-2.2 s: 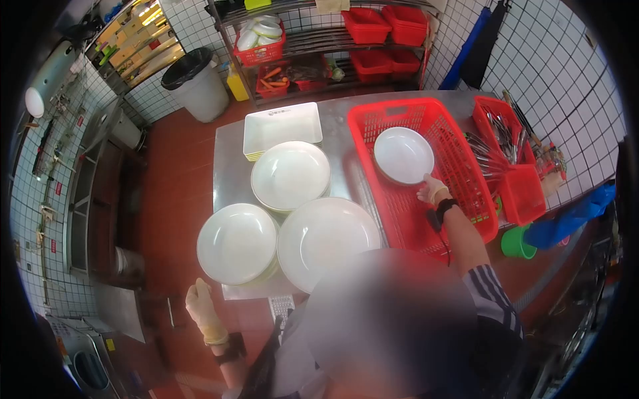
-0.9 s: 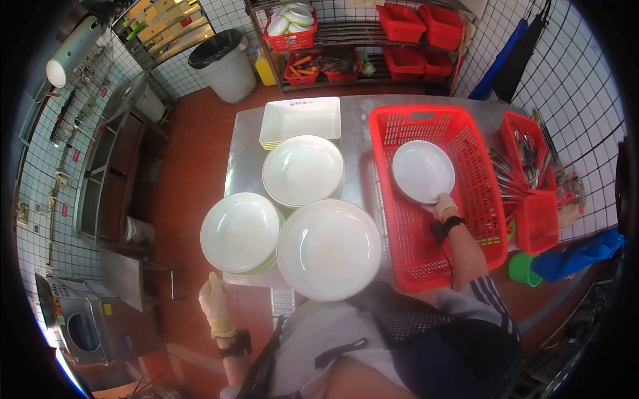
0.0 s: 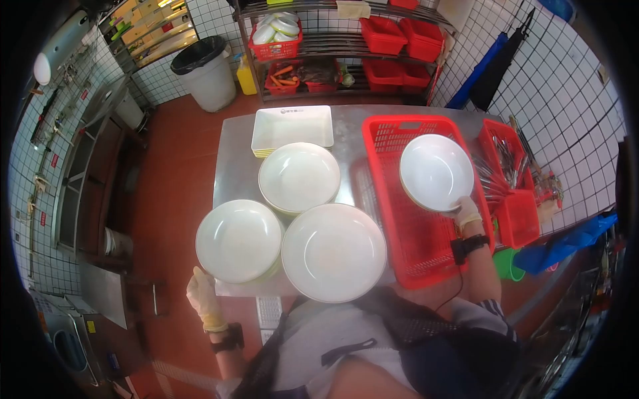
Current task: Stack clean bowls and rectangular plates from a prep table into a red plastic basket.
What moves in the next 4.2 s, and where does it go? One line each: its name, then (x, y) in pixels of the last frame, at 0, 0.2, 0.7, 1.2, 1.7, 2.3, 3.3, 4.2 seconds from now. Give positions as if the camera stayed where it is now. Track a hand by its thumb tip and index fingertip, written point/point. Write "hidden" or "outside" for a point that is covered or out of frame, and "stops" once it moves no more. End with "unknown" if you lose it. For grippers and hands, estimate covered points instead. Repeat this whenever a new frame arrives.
small stack of white bowls: (436, 173) (435, 160) (325, 148) (303, 165) (299, 171) stops
left hand: (197, 267)/(210, 283) (197, 261)/(210, 277) (191, 279)/(205, 296) (184, 302)/(200, 316) (184, 302)/(199, 317) (186, 300)/(202, 314) (301, 276)/(297, 277) (310, 284)/(303, 285)
right hand: (452, 201)/(447, 191) (455, 196)/(449, 186) (367, 163)/(358, 158) (341, 167)/(335, 169) (337, 170)/(333, 176) (337, 166)/(338, 175) (377, 211)/(385, 238) (374, 255)/(381, 253)

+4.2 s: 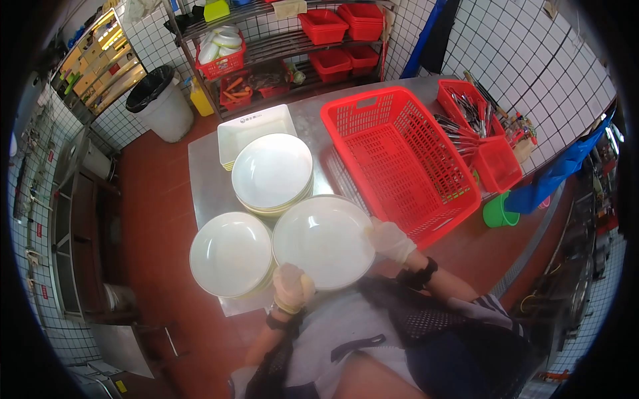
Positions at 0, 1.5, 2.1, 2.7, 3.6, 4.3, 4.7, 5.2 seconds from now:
small stack of white bowls: (323, 242) (367, 238) (394, 194) (402, 154) (374, 146) (378, 143) stops
left hand: (311, 276)/(304, 279) (348, 284)/(352, 276) (344, 211)/(349, 213) (298, 234)/(307, 244) (274, 264)/(286, 272) (318, 274)/(316, 278) (319, 274)/(311, 280) (315, 272)/(309, 280)
right hand: (364, 231)/(370, 228) (400, 225)/(380, 222) (434, 201)/(423, 199) (425, 154)/(422, 153) (383, 170)/(379, 165) (366, 210)/(371, 216) (362, 220)/(367, 219) (364, 223)/(367, 216)

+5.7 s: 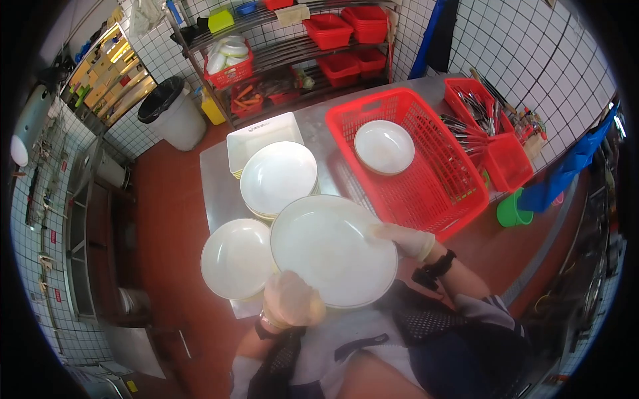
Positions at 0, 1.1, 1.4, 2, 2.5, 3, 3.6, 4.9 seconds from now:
small stack of white bowls: (333, 251) (437, 190) (428, 192) (423, 192) (423, 196) stops
left hand: (310, 291)/(304, 299) (296, 245)/(303, 250) (297, 244)/(304, 251) (294, 246)/(302, 253) (292, 247)/(299, 255) (293, 249)/(300, 256) (290, 248)/(297, 255) (310, 277)/(304, 267)
right hand: (373, 232)/(362, 234) (461, 196)/(460, 193) (451, 195)/(448, 194) (445, 200)/(439, 198) (440, 206)/(436, 203) (446, 214)/(444, 201) (441, 201)/(438, 201) (366, 230)/(370, 220)

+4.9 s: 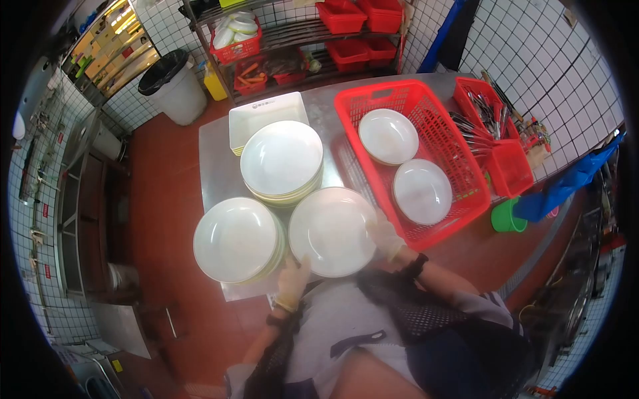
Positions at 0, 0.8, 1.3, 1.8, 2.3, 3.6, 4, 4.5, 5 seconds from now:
small stack of white bowls: (333, 231) (334, 236) (339, 228) (373, 216) (428, 187) stops
left hand: (305, 264)/(300, 253) (300, 251)/(295, 255) (301, 249)/(291, 246) (333, 219)/(322, 211) (339, 218)/(340, 222) (305, 229)/(312, 235) (304, 231)/(312, 237) (301, 235)/(309, 243) (307, 266)/(297, 260)
right hand: (368, 220)/(372, 210) (374, 213)/(364, 207) (382, 220)/(377, 197) (408, 211)/(396, 202) (460, 195)/(455, 186) (450, 196)/(449, 195) (450, 195)/(448, 194) (458, 183)/(453, 182) (368, 239)/(368, 226)

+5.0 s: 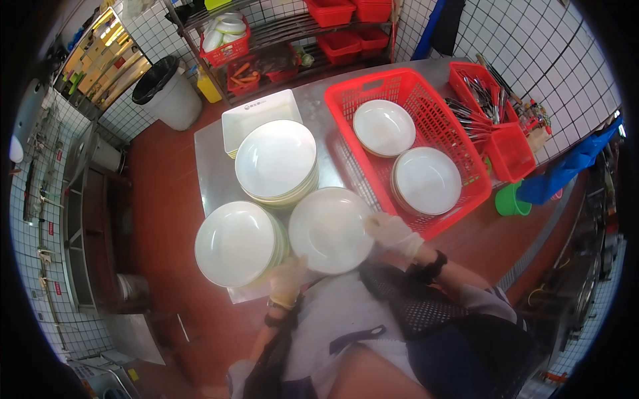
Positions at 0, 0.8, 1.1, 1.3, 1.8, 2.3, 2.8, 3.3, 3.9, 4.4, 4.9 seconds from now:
small stack of white bowls: (332, 230) (331, 230) (333, 232) (332, 233) (330, 238) (337, 232) (356, 224) (400, 157) (402, 127) (393, 127) (389, 127)
left hand: (308, 265)/(297, 259) (306, 248)/(303, 259) (305, 252)/(301, 260) (304, 260)/(301, 258) (304, 275)/(297, 264) (306, 253)/(301, 252) (306, 232)/(305, 234) (329, 232)/(331, 224) (295, 257)/(303, 257) (289, 264)/(298, 265) (287, 265)/(296, 266)
right hand: (366, 235)/(366, 222) (359, 201)/(359, 201) (357, 204)/(358, 202) (358, 204)/(356, 200) (358, 210)/(358, 207) (377, 208)/(384, 205) (393, 215)/(385, 215) (434, 172)/(429, 162) (420, 135)/(416, 132) (413, 130)/(410, 128) (405, 139)/(401, 132)

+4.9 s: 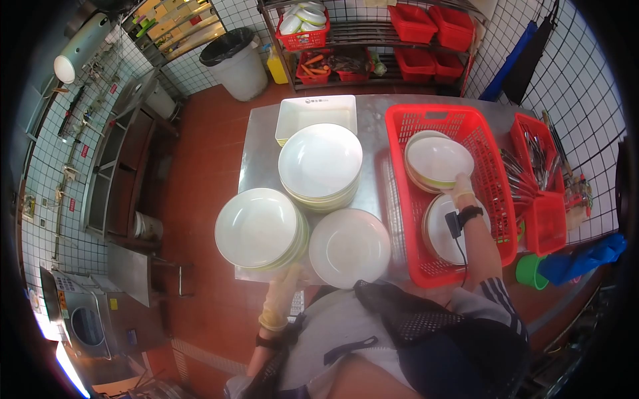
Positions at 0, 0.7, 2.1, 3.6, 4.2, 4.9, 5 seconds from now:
small stack of white bowls: (349, 248) (349, 248) (347, 249) (348, 254) (361, 251) (412, 247) (427, 243)
left hand: (296, 265)/(305, 268) (295, 263)/(303, 267) (316, 262)/(318, 261) (315, 270)/(318, 256) (316, 262)/(315, 247) (367, 254)/(364, 247) (365, 255)/(365, 251)
right hand: (451, 177)/(451, 169) (444, 187)/(452, 180) (368, 240)/(374, 223) (385, 239)/(387, 239) (406, 239)/(406, 236) (446, 258)/(437, 252) (457, 259)/(451, 246)

